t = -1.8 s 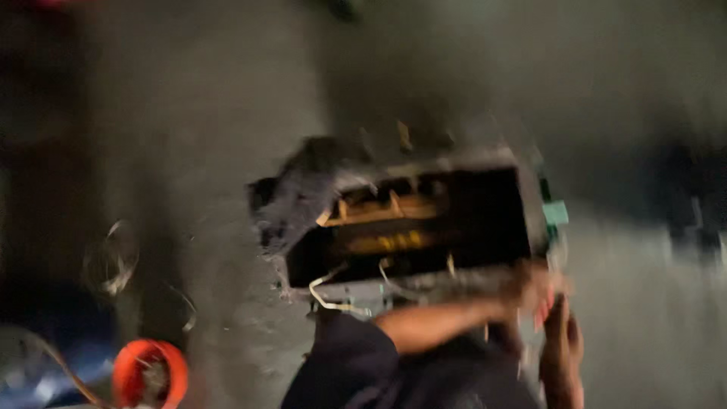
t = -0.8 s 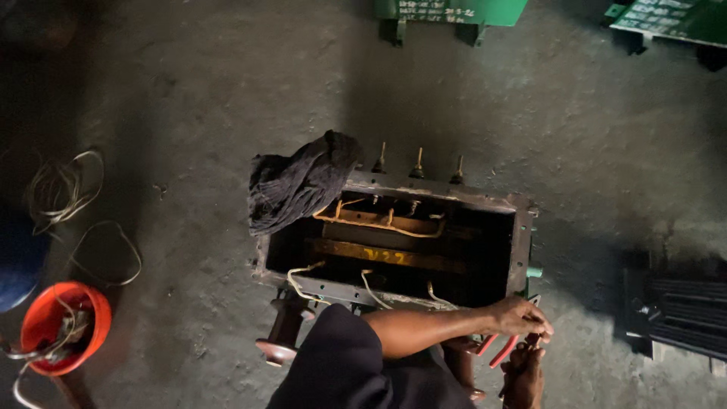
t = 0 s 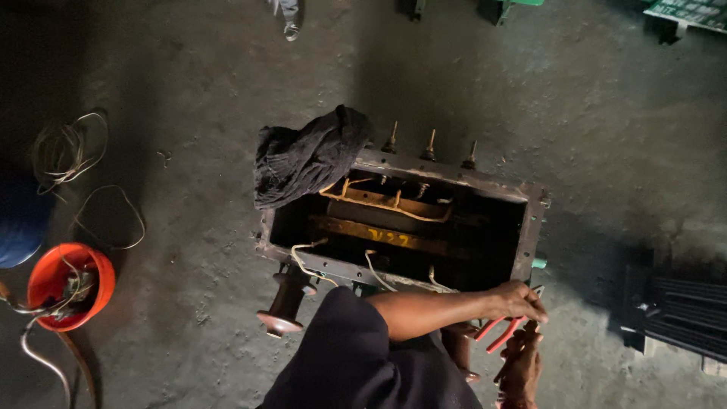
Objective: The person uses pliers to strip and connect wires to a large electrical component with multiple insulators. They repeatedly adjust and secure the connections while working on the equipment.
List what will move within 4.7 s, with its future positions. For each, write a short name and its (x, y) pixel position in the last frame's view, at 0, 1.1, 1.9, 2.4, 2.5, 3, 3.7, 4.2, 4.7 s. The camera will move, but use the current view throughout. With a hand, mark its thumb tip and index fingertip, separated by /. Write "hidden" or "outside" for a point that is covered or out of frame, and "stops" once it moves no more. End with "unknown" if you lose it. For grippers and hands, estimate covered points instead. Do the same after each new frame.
brass terminal rod with white lead: (532, 325) (450, 295) (444, 290) (433, 286) (430, 285) (420, 280) (424, 281) (467, 328) (503, 316)
left hand: (545, 321)/(541, 317) (455, 279)/(453, 282) (462, 269)/(467, 279) (457, 273)/(461, 283) (452, 266)/(456, 277) (443, 249)/(447, 261) (443, 245)/(444, 256) (482, 290)/(484, 289) (523, 296)/(516, 297)
right hand: (540, 337)/(514, 334) (466, 306)/(438, 296) (442, 312)/(426, 312) (429, 311)/(426, 301) (447, 352)/(451, 336) outside outside outside (497, 338)/(483, 335)

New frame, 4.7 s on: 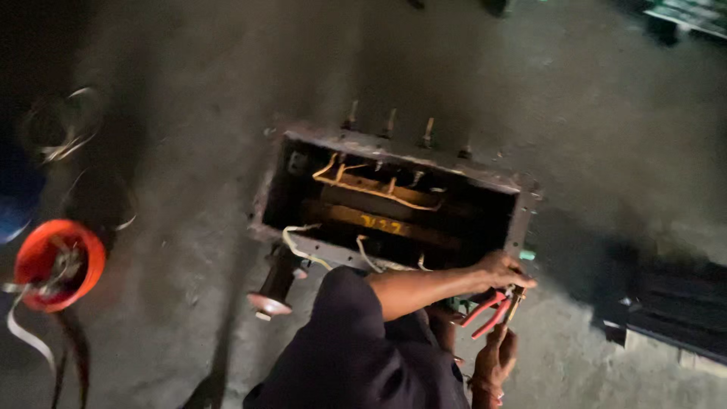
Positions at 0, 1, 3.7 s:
brass terminal rod with white lead: (513, 304) (466, 292) hidden
left hand: (532, 282)/(525, 285) (463, 280)/(474, 277) (442, 219)/(443, 212)
right hand: (508, 327)/(494, 326) (455, 318)/(455, 314) (482, 368)/(489, 376)

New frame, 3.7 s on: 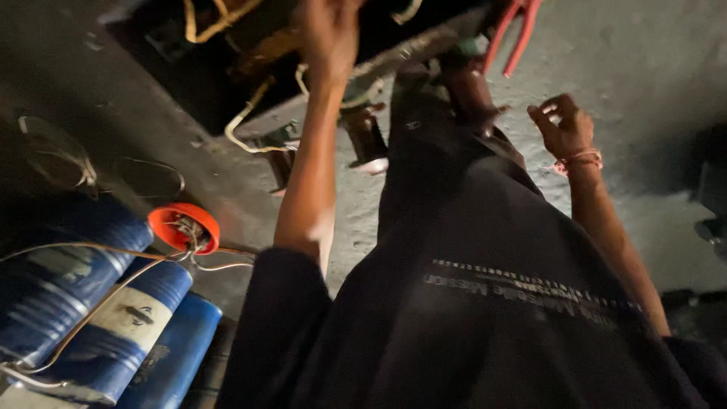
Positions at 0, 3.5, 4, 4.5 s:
left hand: outside (466, 74)/(456, 71) (462, 83)/(453, 80) (531, 123)/(525, 115)

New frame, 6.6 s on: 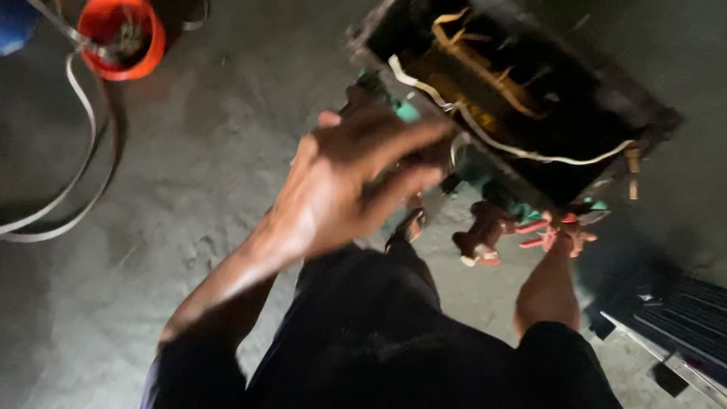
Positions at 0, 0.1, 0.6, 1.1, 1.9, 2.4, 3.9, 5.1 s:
red-handled pliers: (562, 225) (571, 246) (433, 258) (350, 274) (344, 313) (436, 302) (424, 305) (460, 269)
brass terminal rod with thick head: hidden hidden (416, 164) (394, 207) (399, 219) (412, 264) (434, 254) (374, 228)
small metal bolt with washer: hidden hidden hidden (415, 219) (422, 237) (424, 287) (446, 268) hidden
left hand: (436, 169)/(442, 126) (426, 154)/(433, 113) (414, 183)/(436, 145) (400, 215)/(403, 204) (416, 214)/(420, 237) (398, 256)/(427, 273) (425, 258)/(447, 251) (367, 219)/(379, 219)
right hand: (567, 208)/(572, 219) (588, 223)/(588, 232) (410, 261)/(413, 256) (351, 292)/(361, 241) (346, 315)/(339, 285) (431, 280)/(463, 287) (396, 285)/(424, 271) (448, 245)/(461, 253)

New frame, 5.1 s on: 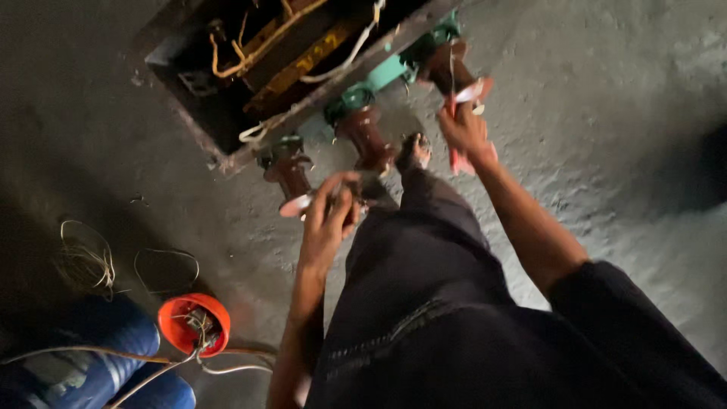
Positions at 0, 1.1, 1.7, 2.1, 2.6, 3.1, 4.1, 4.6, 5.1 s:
red-handled pliers: (460, 114) (455, 29) stops
brass terminal rod with thick head: (361, 190) (360, 192) (378, 222) (382, 236) (381, 238) (384, 247) (446, 233) (457, 219) (468, 224)
small metal bolt with washer: hidden hidden hidden hidden hidden hidden hidden (396, 200) (409, 216)
left hand: (348, 194)/(357, 181) (316, 157)/(331, 147) (337, 225)/(339, 216) (345, 233)/(352, 220) (348, 233)/(357, 225) (354, 232)/(364, 223) (356, 205)/(367, 186) (388, 209)/(400, 193) (403, 221)/(413, 213)
right hand: (440, 114)/(457, 102) (431, 93)/(441, 89) (405, 217)/(405, 225) (407, 230)/(403, 229) (399, 236)/(393, 237) (391, 242)/(388, 243) (386, 233)/(438, 197) (400, 223)/(438, 216) (410, 232)/(451, 222)

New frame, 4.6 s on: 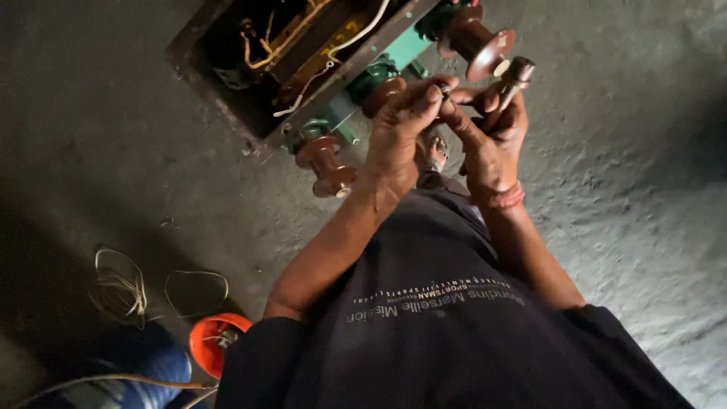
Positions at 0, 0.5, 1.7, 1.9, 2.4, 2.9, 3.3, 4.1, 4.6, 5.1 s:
brass terminal rod with thick head: (507, 95) (518, 100) (526, 92) (528, 103) (517, 99) (484, 87) (440, 17) (417, 36) (426, 46) (428, 48)
small metal bolt with washer: (443, 89) (457, 102) (455, 100) (457, 105) (446, 104) (421, 98) (336, 84) (396, 14) (410, 24) (413, 23)
white lead wire with looped end: (361, 34) (361, 34) (361, 34) (361, 34) (361, 34) (361, 34) (390, 34) (383, 45) (388, 67) (392, 68)
left hand: (435, 97)/(446, 81) (453, 103)/(461, 97) (447, 103)/(458, 97) (446, 103)/(455, 97) (442, 109)/(445, 97) (416, 106)/(419, 92) (335, 88)/(333, 77) (388, 10)/(392, 6) (406, 18)/(411, 16) (407, 16)/(415, 15)
right hand: (448, 113)/(486, 100) (458, 121)/(499, 106) (472, 112)/(509, 100) (486, 109)/(514, 104) (461, 111)/(495, 105) (473, 55)/(478, 71) outside (402, 18)/(393, 33) (414, 29)/(405, 48) (416, 32)/(408, 53)

